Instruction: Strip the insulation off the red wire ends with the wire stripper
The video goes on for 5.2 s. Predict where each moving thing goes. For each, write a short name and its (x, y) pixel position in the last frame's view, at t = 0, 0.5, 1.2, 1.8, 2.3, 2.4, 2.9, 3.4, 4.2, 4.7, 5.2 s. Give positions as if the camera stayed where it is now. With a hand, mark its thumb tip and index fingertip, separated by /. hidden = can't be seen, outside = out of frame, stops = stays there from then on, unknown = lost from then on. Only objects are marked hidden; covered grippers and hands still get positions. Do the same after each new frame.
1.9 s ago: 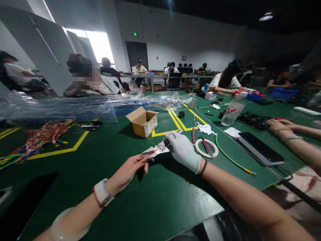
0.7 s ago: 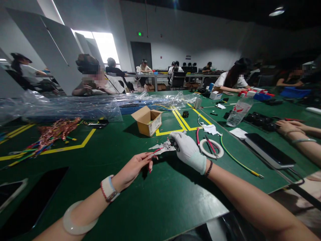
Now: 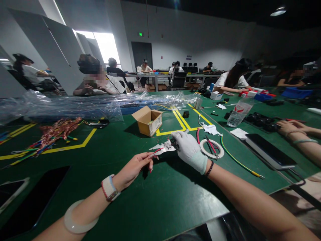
metal wire stripper: (169, 145) (169, 145) (169, 146) (169, 147) (169, 149) (170, 149) (170, 149) (170, 146) (171, 135) (165, 134) (166, 138)
red wire with exposed copper strands: (158, 151) (158, 151) (158, 151) (158, 152) (155, 157) (154, 156) (154, 156) (153, 156) (170, 135) (164, 135) (164, 141)
left hand: (155, 156)/(158, 157) (156, 156)/(159, 158) (155, 157)/(159, 157) (156, 158)/(159, 160) (156, 158)/(159, 161) (156, 159)/(159, 160) (156, 158)/(160, 159) (157, 158)/(160, 161) (148, 149)/(156, 151) (162, 145)/(163, 144) (168, 158)/(166, 162)
right hand: (180, 145)/(172, 136) (179, 145)/(171, 136) (179, 145)/(172, 138) (180, 147)/(172, 140) (177, 149)/(173, 142) (177, 149)/(172, 143) (176, 150)/(174, 146) (179, 145)/(174, 140) (176, 141)/(173, 137) (165, 143)/(166, 147) (164, 146)/(164, 147)

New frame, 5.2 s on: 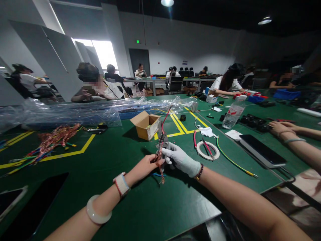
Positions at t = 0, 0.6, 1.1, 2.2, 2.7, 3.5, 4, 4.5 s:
metal wire stripper: (164, 141) (162, 145) (162, 144) (162, 145) (164, 145) (160, 149) (166, 142) (168, 140)
red wire with exposed copper strands: (161, 145) (159, 147) (158, 148) (156, 159) (158, 158) (158, 127) (150, 136) (153, 138)
left hand: (166, 161)/(164, 165) (164, 162)/(162, 166) (164, 163)/(163, 166) (153, 143)/(154, 141) unknown
right hand: (162, 149)/(162, 150) (160, 153)/(164, 155) (159, 153)/(166, 155) (160, 156)/(166, 159) (163, 157)/(168, 161) (164, 159)/(161, 162) (167, 154)/(161, 144) (166, 152)/(162, 146)

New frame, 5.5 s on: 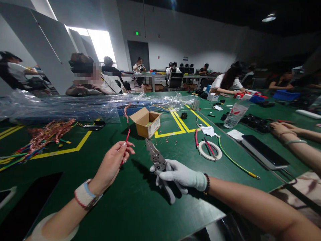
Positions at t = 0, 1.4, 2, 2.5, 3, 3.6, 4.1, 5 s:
metal wire stripper: (160, 163) (195, 132) (169, 130) (162, 149) (153, 152) (175, 141) (192, 130) (176, 145)
red wire with exposed copper strands: (129, 128) (130, 135) (131, 136) (126, 134) (128, 136) (158, 136) (166, 138) (166, 149)
left hand: (129, 143)/(133, 146) (129, 150)/(132, 150) (129, 150)/(132, 151) (125, 150)/(129, 150) (127, 150)/(130, 151) (152, 151)/(154, 153) (158, 150)/(159, 154) (160, 154)/(163, 156)
right hand: (162, 178)/(152, 170) (192, 138)/(189, 133) (169, 134)/(163, 135) (163, 154)/(155, 158) (156, 161)/(147, 160) (172, 154)/(166, 146) (186, 136)/(182, 129) (188, 143)/(178, 132)

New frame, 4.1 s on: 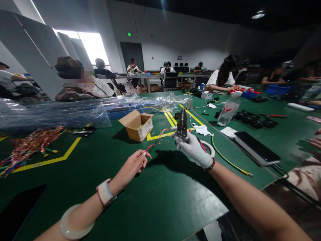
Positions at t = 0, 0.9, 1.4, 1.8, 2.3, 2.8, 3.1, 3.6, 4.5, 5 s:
metal wire stripper: (182, 131) (167, 147) (167, 149) (167, 149) (168, 147) (167, 148) (164, 149) stops
red wire with exposed copper strands: (156, 141) (156, 152) (149, 158) (148, 157) (150, 166) (158, 153) (150, 147) (146, 148) (145, 145) (159, 145)
left hand: (148, 154)/(150, 158) (150, 159)/(153, 160) (149, 159)/(153, 162) (149, 159)/(152, 163) (155, 165)/(156, 169) (157, 168)/(160, 171) (159, 167)/(160, 170) (158, 166)/(160, 168) (155, 163)/(159, 165) (154, 163)/(154, 172)
right hand: (176, 138)/(172, 130) (180, 144)/(169, 134) (175, 147)/(172, 144) (175, 147)/(173, 146) (180, 143)/(170, 136) (179, 146)/(168, 130) (176, 148)/(166, 130) (174, 150)/(163, 133) (172, 153)/(164, 134) (181, 148)/(165, 132)

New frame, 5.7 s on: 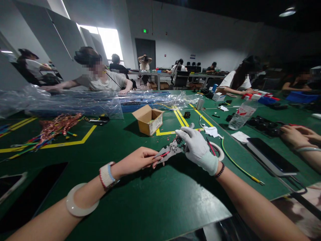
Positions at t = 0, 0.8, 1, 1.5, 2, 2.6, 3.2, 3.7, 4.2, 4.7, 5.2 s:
metal wire stripper: (174, 147) (173, 149) (175, 146) (174, 148) (170, 148) (169, 150) (169, 152) (169, 153) (168, 153) (174, 144) (181, 137)
red wire with exposed copper strands: (167, 153) (157, 155) (155, 159) (163, 144) (154, 141) (149, 144) (151, 146) (154, 146) (151, 147) (163, 136) (164, 141)
left hand: (164, 158)/(157, 169) (159, 157)/(159, 163) (163, 156)/(167, 160) (169, 163)/(170, 170) (169, 161)/(171, 164) (169, 162)/(171, 169) (169, 164)/(170, 170) (167, 164)/(168, 170) (165, 165)/(169, 168) (162, 157)/(166, 162) (161, 154)/(165, 158)
right hand: (189, 146)/(176, 132) (184, 148)/(178, 144) (185, 146)/(178, 138) (186, 147)/(176, 130) (181, 150)/(171, 132) (173, 156)/(169, 134) (176, 156)/(166, 138) (179, 156)/(166, 140) (176, 151)/(169, 143) (186, 147)/(178, 139) (192, 141)/(183, 128)

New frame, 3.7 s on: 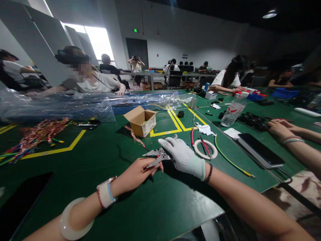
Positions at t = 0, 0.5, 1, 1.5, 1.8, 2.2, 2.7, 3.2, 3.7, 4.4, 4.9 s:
metal wire stripper: (162, 154) (162, 155) (167, 145) (175, 137) (170, 146) (168, 147) (168, 148) (168, 151) (168, 152) (167, 150) (164, 151)
red wire with exposed copper strands: (146, 149) (144, 149) (156, 138) (157, 143) (160, 142) (162, 142) (160, 153) (157, 155) (156, 156) (161, 152) (151, 145)
left hand: (160, 166)/(162, 172) (159, 167)/(163, 169) (155, 159)/(160, 163) (154, 156)/(159, 159) (153, 158)/(157, 162) (151, 160)/(159, 159) (153, 159)/(158, 160) (153, 160)/(153, 168) (154, 159)/(153, 168) (158, 163)/(157, 171) (160, 165)/(161, 170)
right hand: (173, 156)/(160, 141) (170, 152)/(163, 144) (180, 147)/(172, 139) (186, 141)/(176, 128) (182, 145)/(170, 131) (179, 148)/(167, 132) (178, 148)/(168, 134) (177, 150)/(170, 140) (176, 151)/(170, 143) (177, 149)/(165, 135) (175, 151)/(163, 134)

